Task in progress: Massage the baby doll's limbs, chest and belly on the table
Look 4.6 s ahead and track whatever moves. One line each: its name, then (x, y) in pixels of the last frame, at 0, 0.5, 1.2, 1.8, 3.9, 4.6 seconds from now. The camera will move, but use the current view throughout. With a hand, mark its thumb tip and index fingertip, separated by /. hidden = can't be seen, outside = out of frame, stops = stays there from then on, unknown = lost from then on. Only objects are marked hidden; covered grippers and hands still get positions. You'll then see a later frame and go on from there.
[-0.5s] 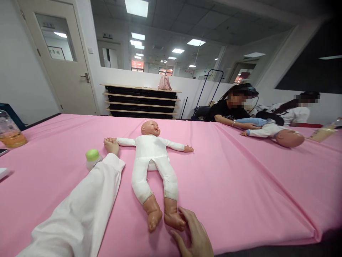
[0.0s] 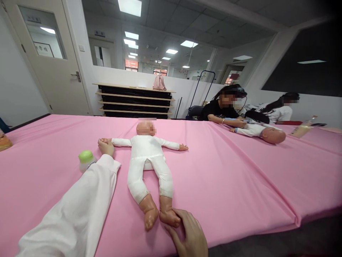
left hand: (109, 140)/(101, 137) (110, 138)/(101, 137) (114, 139)/(99, 137) (133, 140)/(130, 131) (117, 138)/(105, 136) (147, 141)/(150, 137)
right hand: (168, 223)/(172, 214) (167, 223)/(178, 205) (181, 198)/(185, 190) (144, 170)/(140, 163) (180, 200)/(179, 193) (143, 175)/(139, 169)

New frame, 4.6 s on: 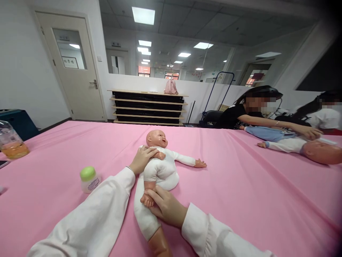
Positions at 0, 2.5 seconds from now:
left hand: (155, 156)/(160, 151) (119, 151)/(106, 145)
right hand: (149, 203)/(144, 194) (174, 166)/(172, 167)

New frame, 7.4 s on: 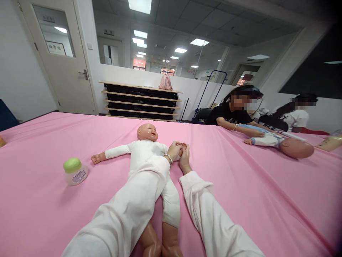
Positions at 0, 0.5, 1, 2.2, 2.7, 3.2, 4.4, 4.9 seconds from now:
right hand: (183, 146)/(182, 145) (182, 146)/(181, 145) (191, 149)/(193, 147) (101, 146)/(99, 151) unknown

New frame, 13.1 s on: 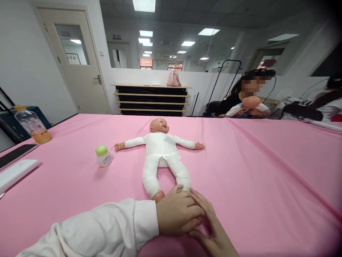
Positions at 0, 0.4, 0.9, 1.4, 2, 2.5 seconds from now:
left hand: (202, 221)/(200, 216) (199, 219)/(199, 218) (195, 219)/(203, 216) (199, 220)/(206, 215) (190, 221)/(209, 215) (199, 220)/(208, 215)
right hand: (191, 223)/(192, 195) (192, 218)/(190, 194) (194, 218)/(191, 194) (189, 219)/(197, 190) (195, 215)/(195, 191) (191, 220)/(194, 193)

